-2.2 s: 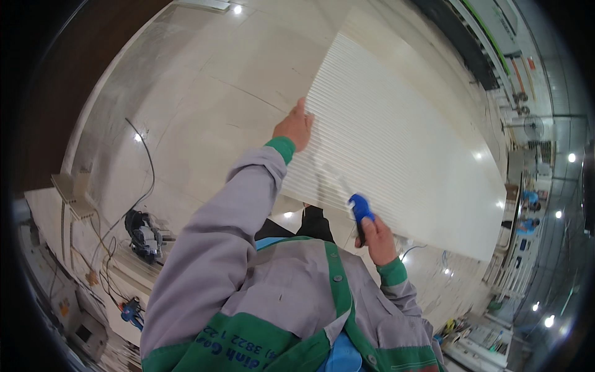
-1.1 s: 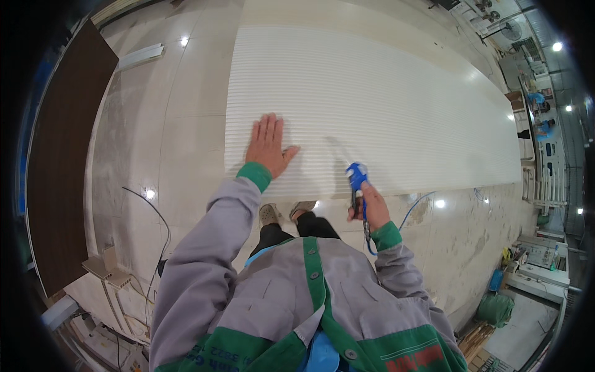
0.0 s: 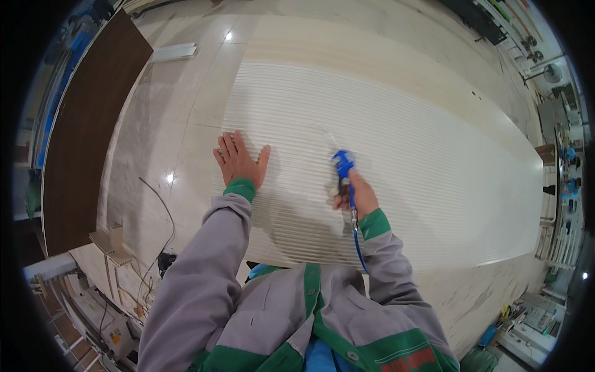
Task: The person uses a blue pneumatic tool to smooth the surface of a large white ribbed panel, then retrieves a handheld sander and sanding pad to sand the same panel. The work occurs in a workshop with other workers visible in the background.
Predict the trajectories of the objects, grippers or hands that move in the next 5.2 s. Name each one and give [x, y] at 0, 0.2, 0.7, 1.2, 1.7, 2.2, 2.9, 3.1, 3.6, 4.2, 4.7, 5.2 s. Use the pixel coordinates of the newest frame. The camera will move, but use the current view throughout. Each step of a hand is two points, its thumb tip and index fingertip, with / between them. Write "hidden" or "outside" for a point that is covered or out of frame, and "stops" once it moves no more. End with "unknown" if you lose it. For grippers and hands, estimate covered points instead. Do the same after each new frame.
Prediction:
blue air blow gun with hose: [343, 166] [329, 142] [366, 145] [377, 155] [343, 126] [268, 110] [357, 101] [406, 106] [366, 116] [379, 292] [337, 320] [386, 307]
right hand: [350, 168]/[338, 180] [338, 145]/[328, 158] [371, 149]/[353, 158] [381, 160]/[366, 168] [347, 129]/[338, 142] [278, 102]/[276, 116] [373, 97]/[366, 112] [413, 106]/[398, 113] [375, 122]/[365, 133] [396, 296]/[384, 297] [344, 328]/[336, 324] [387, 313]/[378, 310]

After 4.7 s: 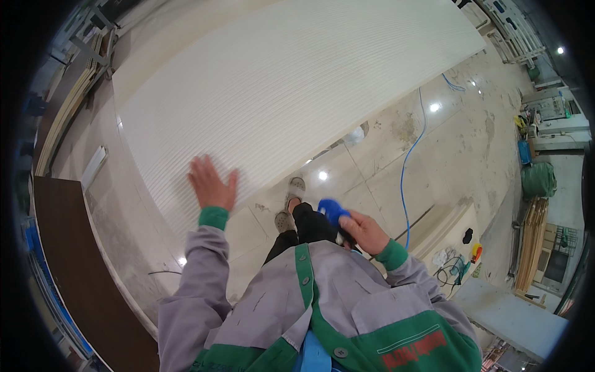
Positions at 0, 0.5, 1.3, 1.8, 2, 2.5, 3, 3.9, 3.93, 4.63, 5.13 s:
blue air blow gun with hose: [333, 213] [371, 165] [404, 136] [436, 95] [450, 87] [467, 75] [483, 72] [484, 48] [483, 49] [487, 51] [496, 56]
left hand: [231, 171]/[203, 157] [316, 181]/[302, 152] [315, 146]/[309, 124] [308, 142]/[290, 123] [331, 105]/[306, 99] [433, 55]/[423, 38] [450, 45]/[442, 31] [455, 29]/[445, 20] [455, 30]/[445, 20] [475, 49]/[467, 42] [485, 50]/[478, 41]
right hand: [346, 213]/[339, 219] [377, 169]/[370, 176] [415, 138]/[407, 145] [442, 101]/[433, 106] [456, 91]/[449, 97] [472, 80]/[465, 81] [487, 74]/[481, 75] [488, 50]/[487, 53] [487, 50]/[486, 53] [490, 49]/[488, 54] [498, 54]/[497, 58]

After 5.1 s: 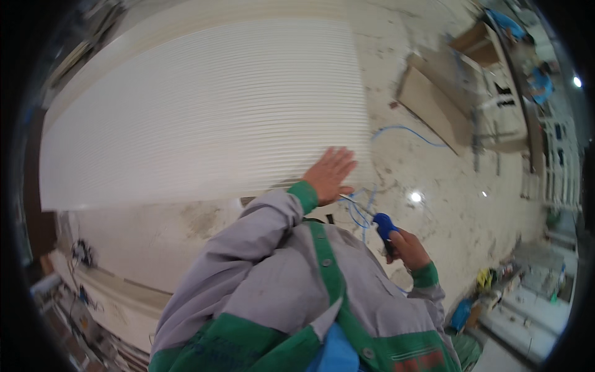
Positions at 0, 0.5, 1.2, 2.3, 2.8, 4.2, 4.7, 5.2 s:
blue air blow gun with hose: [385, 227] [427, 171] [387, 141] [392, 135] [387, 151] [394, 169] [368, 112] [364, 31]
metal trestle with white-wrapped top bar: hidden hidden [240, 184] [215, 192] [245, 214] [239, 240] stops
left hand: [353, 191]/[353, 159] [187, 189]/[164, 197] [157, 191]/[157, 183] [203, 202]/[193, 204] [237, 235]/[218, 230] [232, 252]/[225, 248] [345, 78]/[344, 83] [334, 88]/[310, 67]
right hand: [395, 226]/[388, 230] [411, 170]/[409, 169] [378, 141]/[367, 141] [379, 135]/[375, 135] [374, 151]/[363, 150] [384, 164]/[378, 171] [381, 117]/[364, 122] [374, 33]/[364, 42]

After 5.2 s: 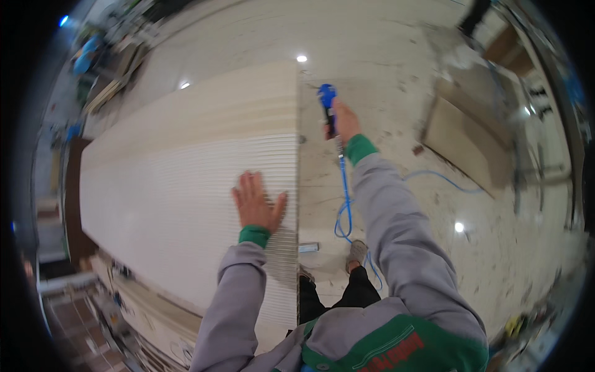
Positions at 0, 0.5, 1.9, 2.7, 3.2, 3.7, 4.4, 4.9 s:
blue air blow gun with hose: [327, 100] [358, 165] [287, 287] hidden hidden hidden [421, 270] [421, 270]
left hand: [284, 195]/[257, 173] [285, 191]/[254, 171] [259, 358]/[270, 349] outside outside outside outside/[415, 368] [477, 371]/[472, 370]
right hand: [340, 101]/[332, 115] [353, 180]/[345, 193] [305, 366]/[306, 358] [325, 346]/[323, 339] [292, 366]/[292, 361] outside outside outside

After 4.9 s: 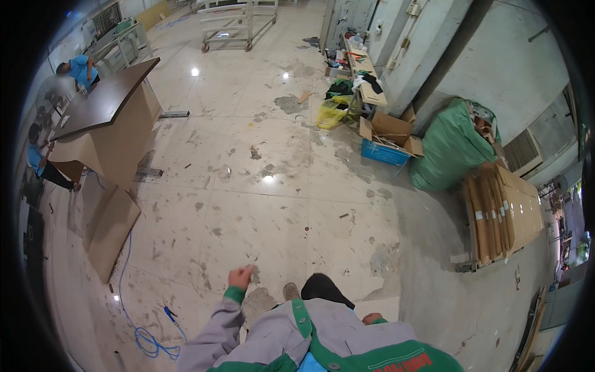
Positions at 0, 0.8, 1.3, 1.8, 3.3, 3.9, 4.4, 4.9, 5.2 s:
small cream rotary tool with yellow cord: hidden hidden hidden hidden outside outside [346, 8] [333, 9] [326, 8]
left hand: [250, 268]/[250, 277] [287, 3]/[291, 5] outside/[304, 1] [259, 65]/[255, 70] [303, 24]/[301, 25] [330, 15]/[328, 17] [332, 23]/[329, 23] [353, 36]/[352, 35] [352, 37]/[351, 38]
right hand: [361, 321]/[361, 319] [311, 115]/[313, 117] [322, 115]/[324, 119] [326, 43]/[328, 45] outside outside [350, 7]/[350, 7] [335, 7]/[337, 10] [326, 5]/[329, 8]

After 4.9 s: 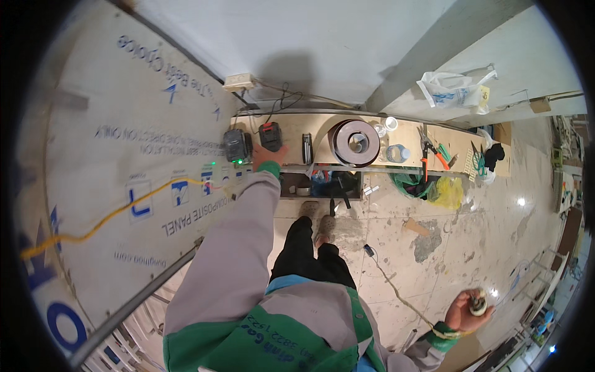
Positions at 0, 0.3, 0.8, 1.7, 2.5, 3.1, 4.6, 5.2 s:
small cream rotary tool with yellow cord: [477, 304] [469, 322] [461, 349] [497, 350] [540, 307] [555, 292] [561, 284] [561, 285]
black and red battery pack: [270, 136] [269, 137] [338, 226] [509, 262] [536, 241] [545, 233] [561, 263] [556, 283]
left hand: [286, 148]/[257, 147] [280, 148]/[262, 149] [348, 220]/[341, 223] [512, 253]/[506, 262] [520, 235]/[518, 229] [543, 236]/[542, 233] [560, 264]/[558, 263] [555, 282]/[556, 282]
right hand: [492, 306]/[484, 293] [481, 327]/[475, 317] [465, 356]/[469, 349] [493, 359]/[501, 349] [539, 314]/[540, 307] [554, 297]/[555, 291] [560, 289]/[561, 286] [561, 288]/[561, 285]

